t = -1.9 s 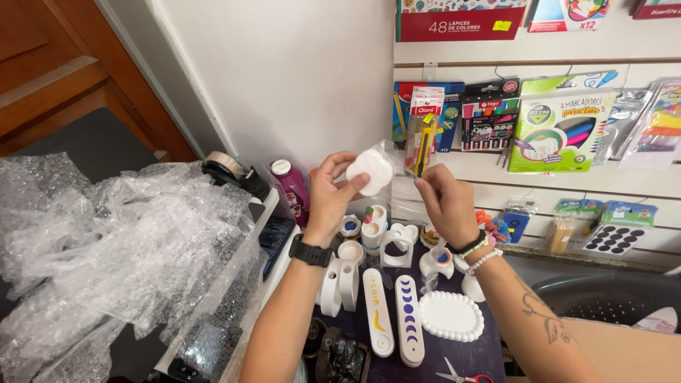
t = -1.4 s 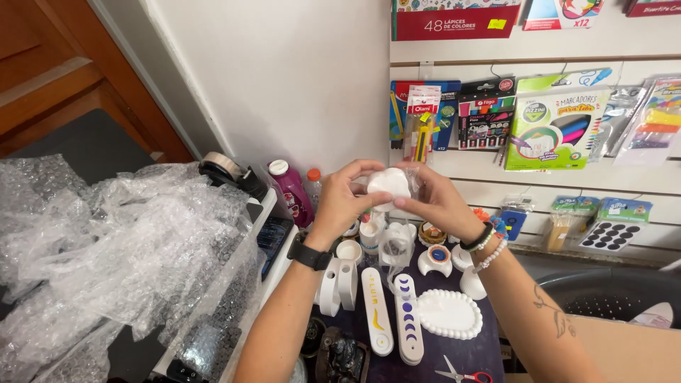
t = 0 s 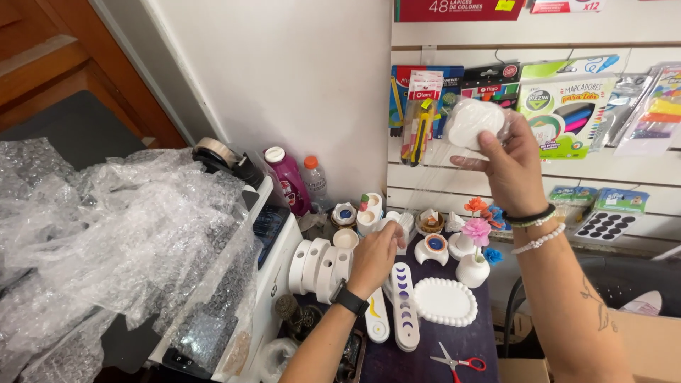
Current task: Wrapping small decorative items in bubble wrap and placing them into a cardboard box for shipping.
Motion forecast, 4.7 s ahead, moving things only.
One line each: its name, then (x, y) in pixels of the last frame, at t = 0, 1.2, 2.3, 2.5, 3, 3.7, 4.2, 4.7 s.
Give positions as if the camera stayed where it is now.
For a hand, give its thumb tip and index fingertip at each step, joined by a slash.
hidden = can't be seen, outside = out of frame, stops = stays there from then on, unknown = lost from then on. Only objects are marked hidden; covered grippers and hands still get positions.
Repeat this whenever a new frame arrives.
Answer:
white flower-shaped candle holder: (475, 124) (509, 113) (444, 164) (428, 174) (407, 179) (395, 180) (420, 195) (417, 206)
clear plastic wrap piece: (452, 149) (483, 147) (433, 188) (429, 193) (424, 190) (411, 195) (420, 213) (417, 219)
left hand: (392, 240)/(400, 236) (424, 274)/(415, 285) (413, 176)/(401, 162) (441, 198)/(424, 151) (417, 193)/(409, 168) (404, 192)/(396, 167) (410, 195)/(424, 182) (415, 203)/(414, 165)
right hand: (482, 131)/(487, 119) (516, 124)/(518, 102) (457, 173)/(456, 150) (440, 186)/(438, 158) (445, 189)/(437, 185) (420, 208)/(408, 210) (433, 207)/(410, 204) (426, 219)/(415, 208)

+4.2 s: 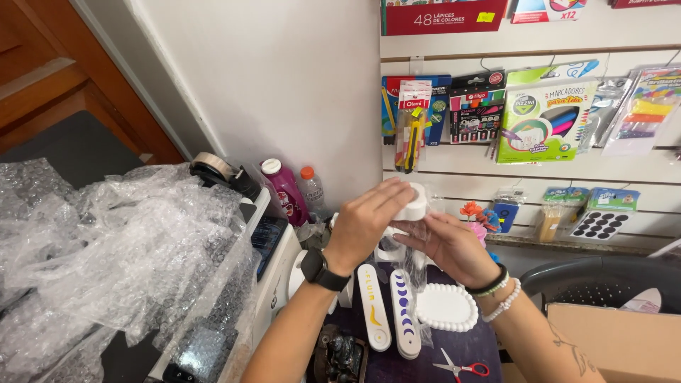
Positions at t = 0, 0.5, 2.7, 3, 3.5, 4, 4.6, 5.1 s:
white flower-shaped candle holder: (412, 202) (409, 214) (411, 185) (423, 188) (393, 193) (397, 195) (396, 196) (389, 175)
clear plastic wrap piece: (413, 220) (410, 226) (414, 196) (424, 193) (397, 187) (401, 187) (400, 189) (395, 174)
red-handled scissors: (459, 368) (459, 368) (434, 350) (396, 269) (403, 243) (409, 237) (413, 231) (408, 249)
left hand: (402, 203)/(415, 190) (406, 211)/(404, 173) (403, 186)/(425, 184) (419, 193)/(438, 186) (391, 200)/(409, 191) (396, 201)/(414, 193) (395, 206)/(412, 194) (392, 182)/(403, 169)
right hand: (425, 214)/(402, 211) (420, 226)/(409, 216) (422, 367)/(420, 351) (399, 284)/(360, 273) (398, 251)/(369, 254) (393, 245)/(376, 249) (396, 237)/(382, 243) (402, 270)/(371, 260)

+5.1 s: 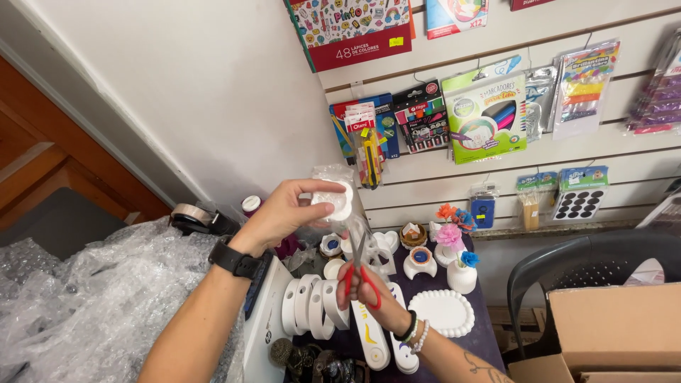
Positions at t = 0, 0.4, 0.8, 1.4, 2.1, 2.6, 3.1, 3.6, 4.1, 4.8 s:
white flower-shaped candle holder: (333, 200) (333, 204) (331, 206) (331, 215) (340, 226) (333, 239) (353, 255) (358, 255) (375, 255) (385, 265)
clear plastic wrap piece: (338, 198) (337, 200) (336, 201) (336, 209) (344, 221) (337, 233) (359, 253) (362, 251) (373, 252) (376, 267)
red-handled scissors: (356, 268) (354, 268) (355, 268) (361, 262) (371, 249) (413, 367) (450, 374) (443, 377) stops
left hand: (336, 206)/(347, 192) (337, 210)/(348, 195) (335, 211)/(347, 197) (331, 222)/(345, 208) (339, 233)/(353, 221) (334, 248)/(341, 228) (354, 263)/(358, 245) (364, 263)/(364, 246) (382, 272)/(348, 237) (336, 225)/(336, 222)
right hand: (362, 287)/(340, 281) (366, 276)/(330, 283) (358, 280)/(341, 284) (372, 270)/(345, 280) (365, 251)/(359, 265) (431, 368)/(406, 342) outside/(432, 373) (395, 331)/(387, 313) (388, 257)/(383, 238) (393, 269)/(389, 247)

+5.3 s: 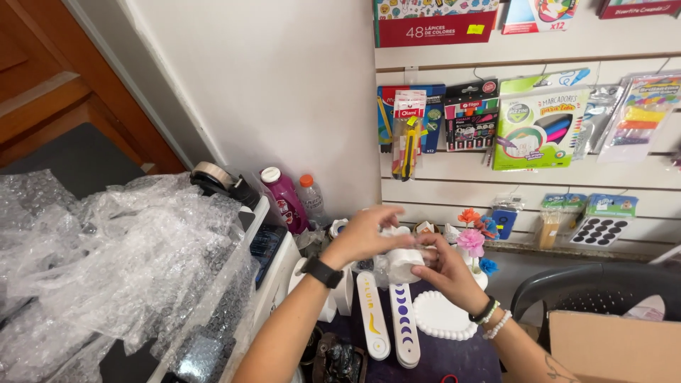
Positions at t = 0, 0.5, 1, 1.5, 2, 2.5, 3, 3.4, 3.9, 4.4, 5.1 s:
white flower-shaped candle holder: (405, 264) (407, 266) (414, 258) (407, 263) (371, 262) (321, 277) (323, 283) (323, 280) (315, 275) stops
clear plastic wrap piece: (401, 264) (407, 266) (414, 258) (407, 263) (372, 264) (322, 276) (324, 283) (324, 280) (316, 274) stops
strip of clear tape: hidden hidden hidden hidden hidden hidden hidden hidden hidden (252, 190) (285, 199)
left hand: (414, 241)/(403, 213) (423, 244)/(419, 246) (405, 275)/(416, 242) (409, 291)/(414, 251) (370, 265)/(368, 251) (322, 279)/(316, 267) (322, 286)/(321, 279) (320, 283)/(319, 275) (315, 279)/(310, 268) stops
right hand: (411, 268)/(413, 240) (413, 259)/(417, 238) (419, 244)/(416, 230) (412, 249)/(406, 238) (377, 268)/(373, 248) (258, 179)/(258, 184) (229, 174)/(242, 180) (243, 172)/(242, 171) (252, 180)/(253, 185) (251, 183)/(251, 186) (294, 201)/(294, 205)

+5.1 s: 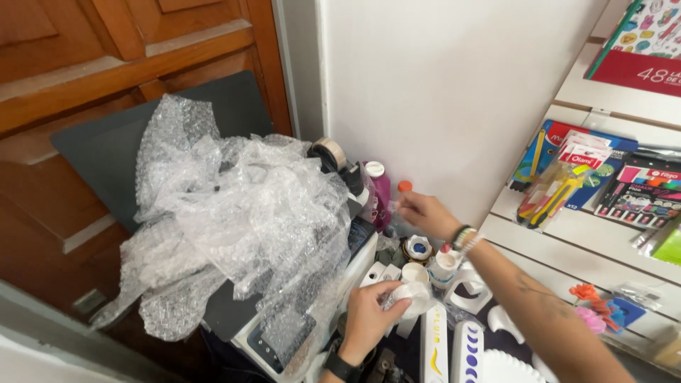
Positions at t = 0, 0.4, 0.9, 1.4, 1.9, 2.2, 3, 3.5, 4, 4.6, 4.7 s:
white flower-shaped candle holder: (410, 298) (443, 289) (473, 286) (481, 287) (475, 294) (485, 315) (491, 302) (492, 306) (480, 314) (441, 302) (419, 297)
clear plastic wrap piece: (411, 298) (444, 290) (474, 286) (481, 287) (477, 295) (485, 316) (491, 302) (492, 306) (480, 314) (441, 302) (419, 297)
strip of clear tape: (394, 205) (478, 283) (484, 300) (481, 285) hidden hidden hidden hidden hidden hidden hidden
left hand: (410, 300)/(405, 287) (441, 288)/(435, 278) (470, 292)/(462, 278) (476, 298)/(467, 276) (479, 298)/(465, 275) (495, 321)/(487, 296) (493, 305)/(493, 293) (488, 303)/(486, 302) (475, 308)/(479, 301) (434, 295)/(436, 283) (413, 288)/(414, 279)
right hand: (402, 210)/(400, 215) (486, 293)/(493, 240) (500, 304)/(505, 283) (480, 287)/(493, 282) (484, 295)/(510, 285) (500, 286)/(505, 281) (495, 309)/(502, 290) (487, 309)/(490, 291) (475, 321)/(496, 300) (446, 293)/(439, 266) (435, 242)/(431, 230)

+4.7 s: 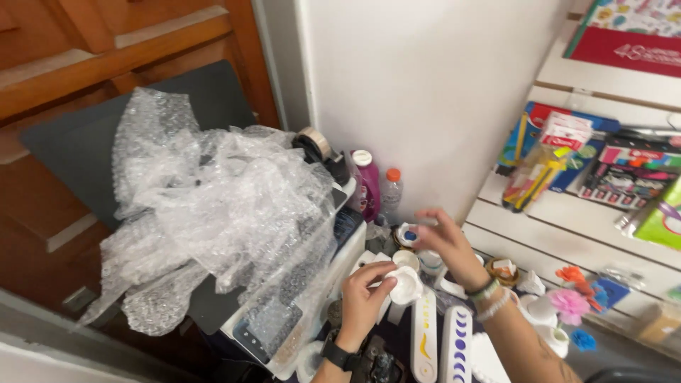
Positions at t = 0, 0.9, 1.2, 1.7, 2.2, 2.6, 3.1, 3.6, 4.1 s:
white flower-shaped candle holder: (403, 285) (383, 291) (381, 290) (382, 287) (384, 291) (446, 285) (473, 285) (485, 294) (499, 314)
clear plastic wrap piece: (403, 285) (383, 291) (381, 290) (382, 287) (384, 291) (446, 285) (473, 285) (485, 294) (499, 314)
strip of clear tape: hidden hidden (342, 159) (346, 171) (382, 225) (459, 282) (479, 285) hidden hidden
left hand: (396, 276)/(398, 267) (375, 286)/(376, 277) (372, 283)/(373, 274) (372, 281)/(373, 270) (380, 288)/(379, 280) (440, 292)/(437, 289) (470, 297)/(470, 297) (486, 309)/(485, 304) (501, 310)/(498, 300)
right hand: (419, 229)/(416, 218) (339, 151)/(340, 154) (347, 155)/(351, 159) (349, 174)/(353, 171) (389, 226)/(388, 229) (464, 288)/(457, 256) (481, 289)/(494, 287) (481, 294)/(486, 285) (514, 313)/(517, 294)

